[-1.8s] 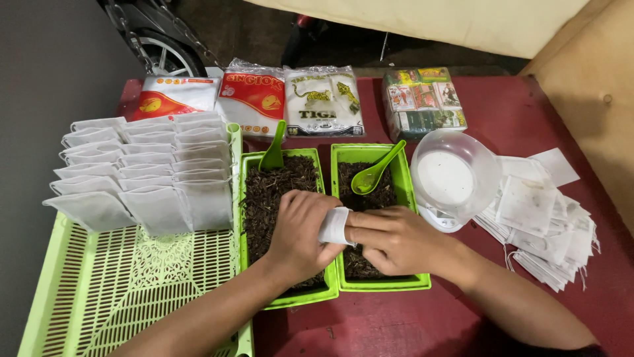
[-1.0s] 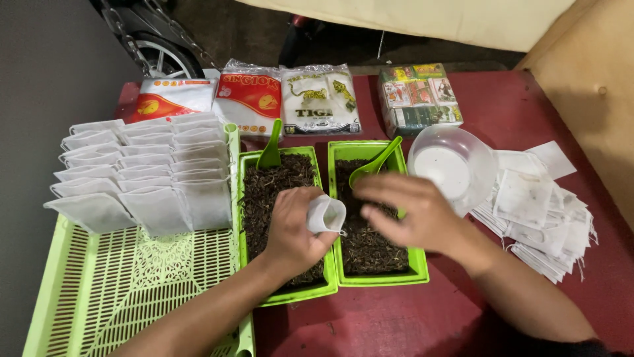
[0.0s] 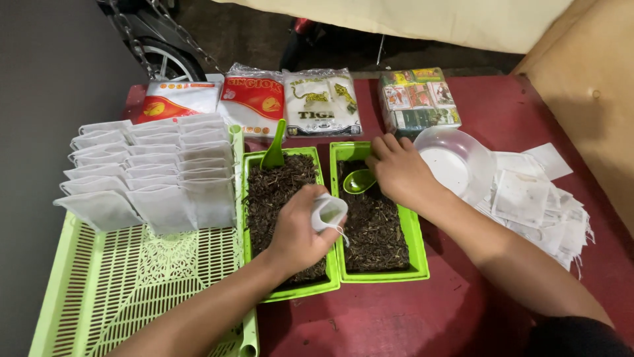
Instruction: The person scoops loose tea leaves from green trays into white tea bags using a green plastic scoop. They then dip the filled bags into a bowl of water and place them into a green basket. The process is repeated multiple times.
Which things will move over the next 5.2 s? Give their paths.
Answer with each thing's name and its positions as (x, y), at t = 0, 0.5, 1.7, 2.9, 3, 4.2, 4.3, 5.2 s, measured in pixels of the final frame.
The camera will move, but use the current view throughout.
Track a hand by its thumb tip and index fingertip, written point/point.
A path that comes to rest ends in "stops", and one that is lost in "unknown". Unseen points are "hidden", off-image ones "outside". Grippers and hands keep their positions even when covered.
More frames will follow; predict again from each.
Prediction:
white tea bag: (329, 213) (324, 209) (317, 207) (325, 202) (324, 203) (326, 208) stops
green plastic scoop: (363, 180) (364, 188) (369, 182) (363, 184) (362, 194) (365, 193) (375, 205) (367, 202)
left hand: (338, 216)/(328, 195) (334, 214)/(324, 195) (332, 208)/(315, 188) (342, 212)/(319, 180) (345, 213)/(321, 184) (348, 221)/(324, 190) stops
right hand: (371, 167)/(374, 166) (376, 181)/(379, 170) (378, 175)/(373, 176) (373, 168)/(370, 167) (373, 173)/(367, 176) (377, 173)/(370, 177) (382, 185)/(376, 188) (381, 185)/(373, 190)

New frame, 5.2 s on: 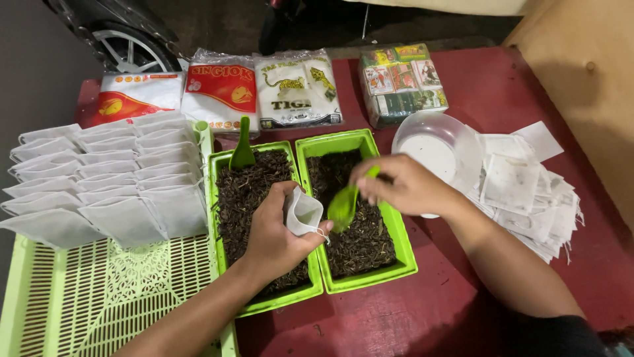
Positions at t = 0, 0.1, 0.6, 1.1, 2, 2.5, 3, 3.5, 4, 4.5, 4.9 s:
green plastic scoop: (347, 201) (346, 232) (385, 236) (369, 206) (347, 241) (350, 166) (352, 168) (349, 152) (335, 169) (347, 156) (336, 175)
right hand: (361, 183)/(353, 188) (354, 213)/(346, 217) (384, 217)/(378, 223) (377, 187)/(371, 193) (350, 225)/(340, 228) (368, 151)/(358, 150) (370, 151)/(361, 152) (362, 155)/(357, 146) (351, 160)/(344, 153) (350, 161)/(346, 154) (345, 168)/(339, 165)

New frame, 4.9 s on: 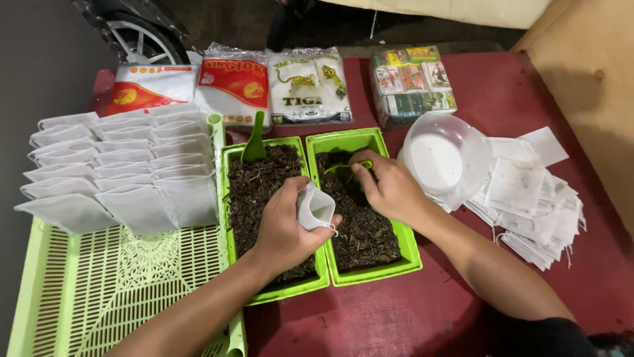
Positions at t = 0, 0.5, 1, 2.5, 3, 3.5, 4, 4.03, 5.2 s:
white tea bag: (316, 208) (315, 207) (312, 207) (316, 188) (318, 192) (314, 188) (310, 191) (310, 191) (316, 189)
green plastic scoop: (346, 172) (350, 185) (361, 176) (377, 153) (377, 152) (364, 146) (347, 162) (347, 162) (342, 165)
left hand: (339, 219)/(311, 185) (334, 217)/(309, 184) (334, 215)/(308, 185) (336, 199)/(314, 169) (341, 205)/(316, 174) (342, 200)/(304, 171) (339, 200)/(306, 172) (340, 200)/(306, 172) (330, 201)/(310, 166)
right hand: (355, 165)/(349, 162) (358, 165)/(359, 184) (370, 153)/(366, 169) (391, 118)/(385, 131) (391, 117)/(386, 130) (386, 107)/(380, 120) (370, 126)/(361, 142) (370, 127)/(360, 143) (361, 143)/(354, 151)

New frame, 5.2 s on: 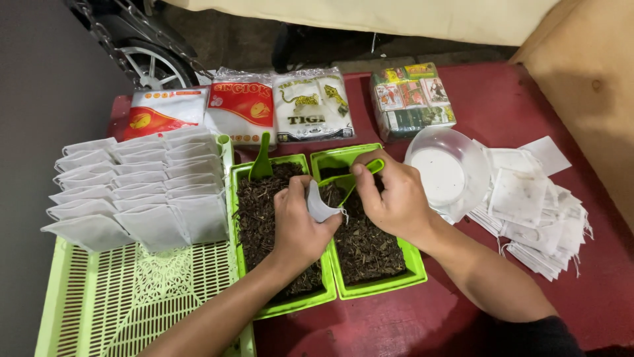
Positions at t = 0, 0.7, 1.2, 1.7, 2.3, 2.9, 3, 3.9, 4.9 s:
white tea bag: (320, 205) (323, 204) (321, 204) (319, 204) (317, 202) (317, 202) (317, 202) (306, 197) (310, 201)
green plastic scoop: (344, 183) (346, 181) (342, 183) (342, 181) (343, 181) (342, 179) (340, 181) (366, 152) (346, 167)
left hand: (334, 217)/(314, 184) (342, 213)/(315, 176) (333, 217)/(315, 186) (333, 214)/(312, 188) (334, 214)/(312, 187) (334, 210)/(312, 186) (334, 211)/(313, 187) (327, 199)/(304, 186) (327, 208)/(306, 186)
right hand: (361, 163)/(354, 170) (368, 155)/(357, 165) (363, 160)/(355, 167) (365, 158)/(355, 165) (364, 161)/(358, 165) (366, 159)/(356, 164) (364, 160)/(354, 165) (373, 161)/(377, 158) (349, 162)/(349, 162)

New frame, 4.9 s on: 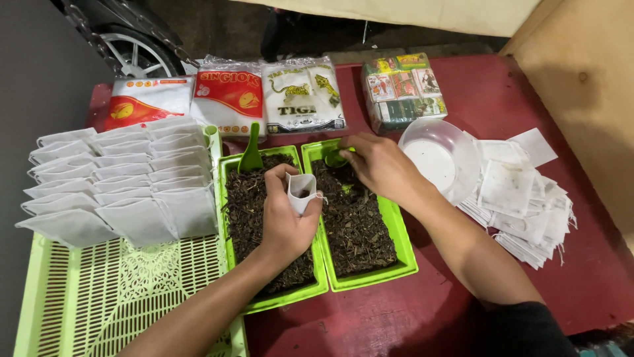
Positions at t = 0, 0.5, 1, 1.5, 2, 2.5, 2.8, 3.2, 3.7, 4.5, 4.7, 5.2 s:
green plastic scoop: (338, 158) (340, 183) (348, 183) (364, 171) (365, 166) (362, 167) (359, 164) (343, 183) (356, 173) (365, 166) (362, 164) (355, 162)
right hand: (341, 153)/(341, 153) (338, 166)/(339, 174) (350, 160)/(349, 173) (371, 136)/(370, 146) (372, 134)/(370, 142) (370, 130)/(367, 139) (371, 130)/(369, 143) (345, 166)/(344, 172) (364, 142)/(363, 156) (373, 130)/(371, 139) (374, 127)/(372, 137) (377, 125)/(370, 140)

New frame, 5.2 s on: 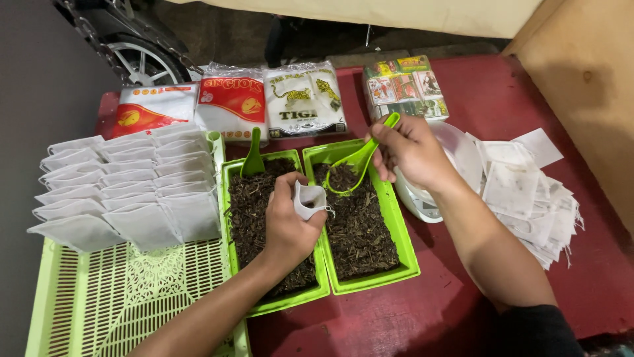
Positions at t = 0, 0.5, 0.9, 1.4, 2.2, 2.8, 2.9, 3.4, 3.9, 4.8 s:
white tea bag: (310, 200) (309, 201) (309, 202) (309, 201) (305, 199) (301, 200) (301, 201) (304, 199) (305, 201) (327, 197)
green plastic scoop: (355, 165) (335, 172) (328, 184) (328, 184) (317, 186) (318, 185) (322, 182) (358, 171) (354, 175) (335, 157)
left hand: (319, 211)/(302, 181) (325, 208)/(306, 178) (327, 206)/(309, 179) (326, 204)/(308, 178) (325, 201)/(307, 178) (319, 198)/(304, 179) (322, 198)/(304, 178) (329, 204)/(305, 183) (332, 209)/(308, 185) (344, 219)/(331, 191)
right hand: (376, 127)/(369, 143) (357, 145)/(349, 156) (341, 170)/(330, 174) (347, 171)/(336, 176) (341, 187)/(331, 186) (351, 198)/(336, 195) (356, 184)/(343, 185) (364, 162)/(367, 147) (361, 162)/(363, 128) (343, 188)/(336, 186)

